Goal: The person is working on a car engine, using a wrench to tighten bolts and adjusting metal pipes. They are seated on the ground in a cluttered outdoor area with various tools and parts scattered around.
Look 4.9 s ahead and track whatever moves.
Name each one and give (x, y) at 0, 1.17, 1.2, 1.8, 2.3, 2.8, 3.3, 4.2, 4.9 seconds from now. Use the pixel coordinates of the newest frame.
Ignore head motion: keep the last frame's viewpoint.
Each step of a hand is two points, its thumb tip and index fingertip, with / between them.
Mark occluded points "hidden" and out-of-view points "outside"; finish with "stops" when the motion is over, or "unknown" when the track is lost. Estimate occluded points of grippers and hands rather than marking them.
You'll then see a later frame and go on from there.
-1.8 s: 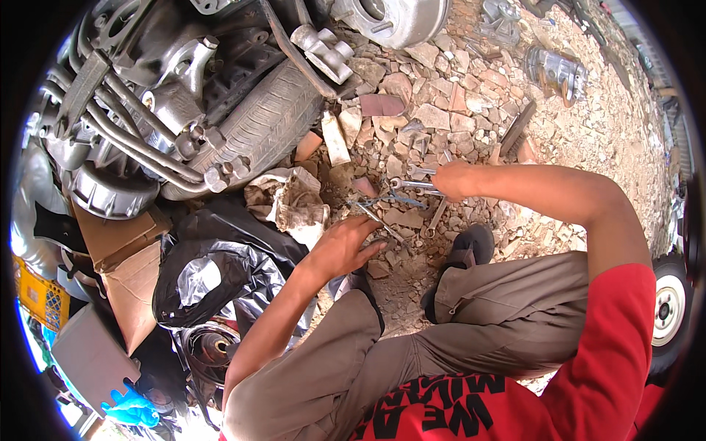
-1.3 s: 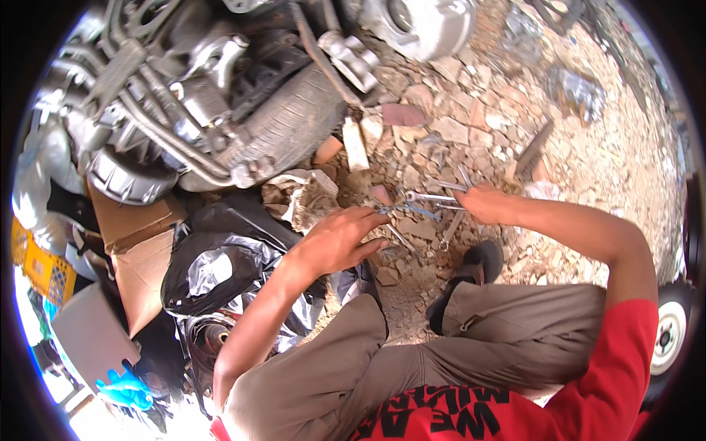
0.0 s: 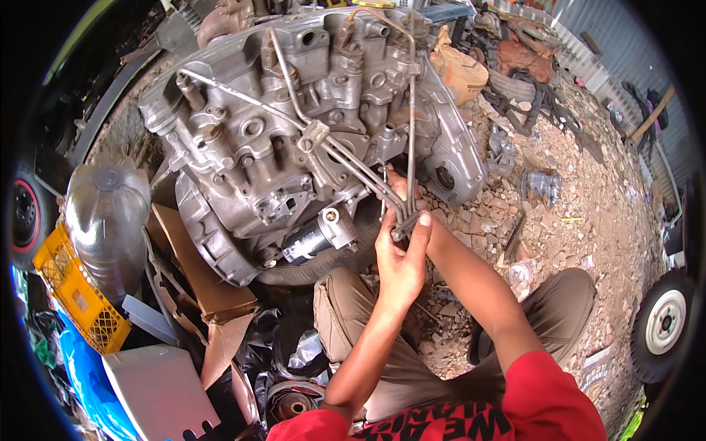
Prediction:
silver combination wrench: (385, 190) (367, 193) (366, 193) (369, 179) (374, 177) (378, 181) (377, 183) (370, 183) (368, 188)
clamped bundle of metal fuel pipes: (373, 182) (340, 208) (340, 207) (335, 209) (338, 205) stops
left hand: (425, 216)/(421, 207) (397, 216)/(388, 216) (399, 215)/(389, 215) (394, 214)/(385, 216) (394, 209)/(383, 213) (394, 211)/(376, 211) (396, 208)/(382, 213) (396, 209)/(385, 211) (391, 213)/(380, 217)
right hand: (383, 170)/(376, 170) (373, 173)/(360, 180) (374, 173)/(361, 179) (369, 176)/(366, 190) (362, 185)/(379, 170) (364, 200)/(403, 171) (379, 194)/(397, 174) (366, 176)/(363, 184) (371, 173)/(359, 185)

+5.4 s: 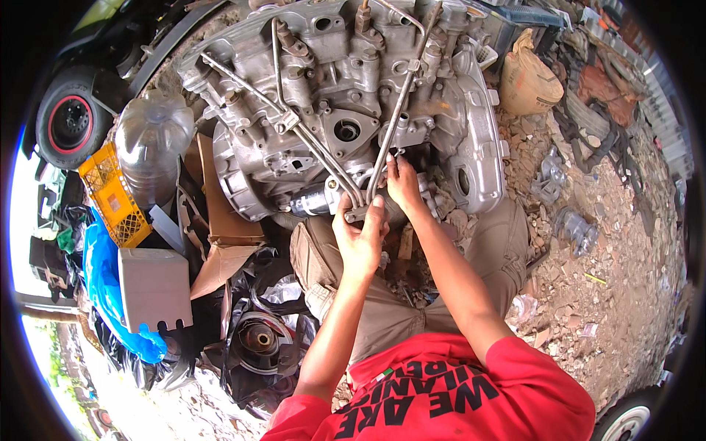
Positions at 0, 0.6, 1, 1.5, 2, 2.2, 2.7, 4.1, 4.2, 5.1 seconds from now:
right hand: (389, 155)/(388, 165) (389, 150)/(391, 163) (385, 155)/(400, 157) (385, 164)/(438, 156) (404, 165)/(434, 155) (400, 158)/(415, 153) (401, 159)/(402, 157) (396, 155)/(395, 158) (395, 156)/(399, 156) (391, 153)/(391, 159)

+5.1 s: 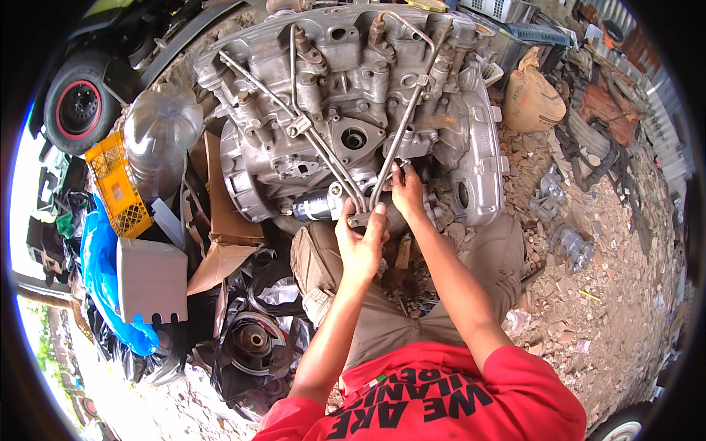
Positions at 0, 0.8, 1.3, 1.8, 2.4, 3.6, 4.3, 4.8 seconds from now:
left hand: (380, 207)/(362, 199) (382, 208)/(366, 198) (384, 209)/(373, 203) stops
right hand: (392, 164)/(392, 169) (392, 163)/(392, 171) (399, 167)/(404, 169) (396, 175)/(398, 183) (391, 166)/(389, 176) (396, 167)/(393, 174) (392, 164)/(389, 175) (396, 169)/(405, 176)

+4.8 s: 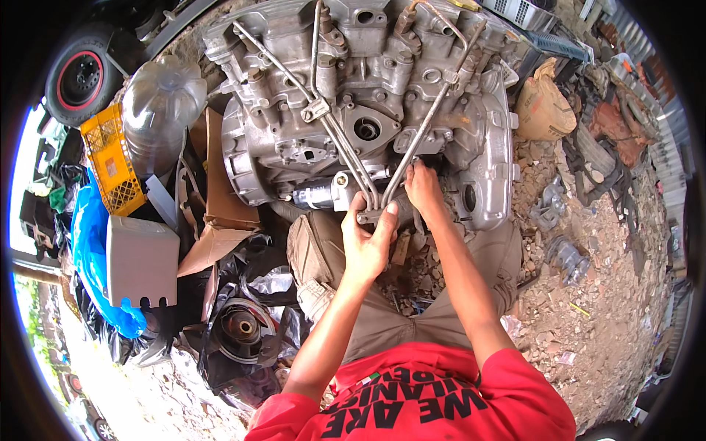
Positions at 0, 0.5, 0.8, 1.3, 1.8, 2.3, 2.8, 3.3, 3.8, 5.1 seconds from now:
left hand: (394, 205)/(385, 201) (397, 205)/(385, 196) (395, 204)/(385, 199) (397, 204)/(389, 203) (397, 204)/(391, 202) (397, 202)/(388, 201) (398, 204)/(390, 201) (397, 201)/(386, 198) (397, 219)/(391, 231) (401, 245)/(393, 241)
right hand: (405, 163)/(413, 171) (404, 163)/(397, 168) (402, 157)/(399, 171) (420, 167)/(424, 161) (407, 159)/(399, 169) (417, 161)/(422, 162) (406, 156)/(399, 168) (420, 161)/(424, 163) (396, 158)/(396, 167) (404, 152)/(396, 163)

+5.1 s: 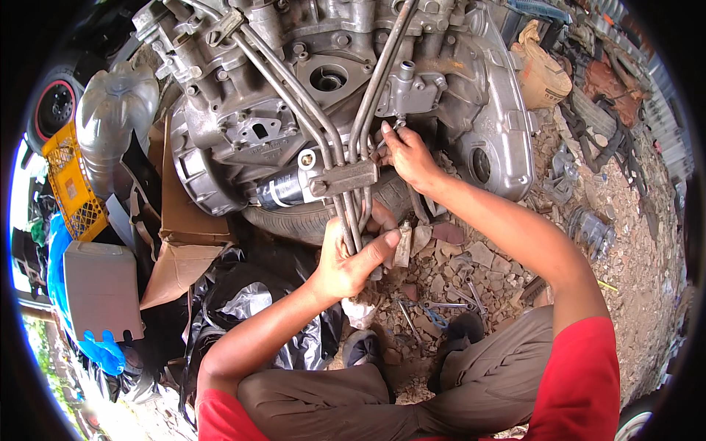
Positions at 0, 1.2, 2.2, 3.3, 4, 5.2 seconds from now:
silver combination wrench: (386, 139) (400, 124) (406, 125) (387, 146) (404, 128) (385, 150)
left hand: (397, 236)/(384, 233) (385, 235)/(373, 239) (390, 240)/(371, 242) stops
right hand: (385, 122)/(378, 139) (406, 129)/(413, 133) (401, 132)/(412, 136) (381, 122)/(379, 144) (400, 132)/(411, 139) (383, 126)/(380, 146)

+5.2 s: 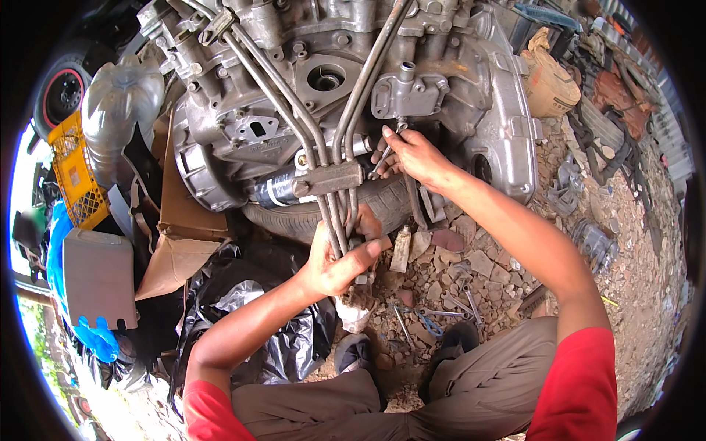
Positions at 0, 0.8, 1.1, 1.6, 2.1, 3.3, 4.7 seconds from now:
silver combination wrench: (385, 152) (401, 127) (392, 150) (403, 124) (395, 148) (385, 142) (403, 127)
right hand: (383, 128)/(380, 148) (404, 135)/(411, 137) (386, 127)/(384, 148) (413, 128)/(420, 126) (390, 123)/(386, 144) (388, 119)/(379, 139) (405, 131)/(421, 135)

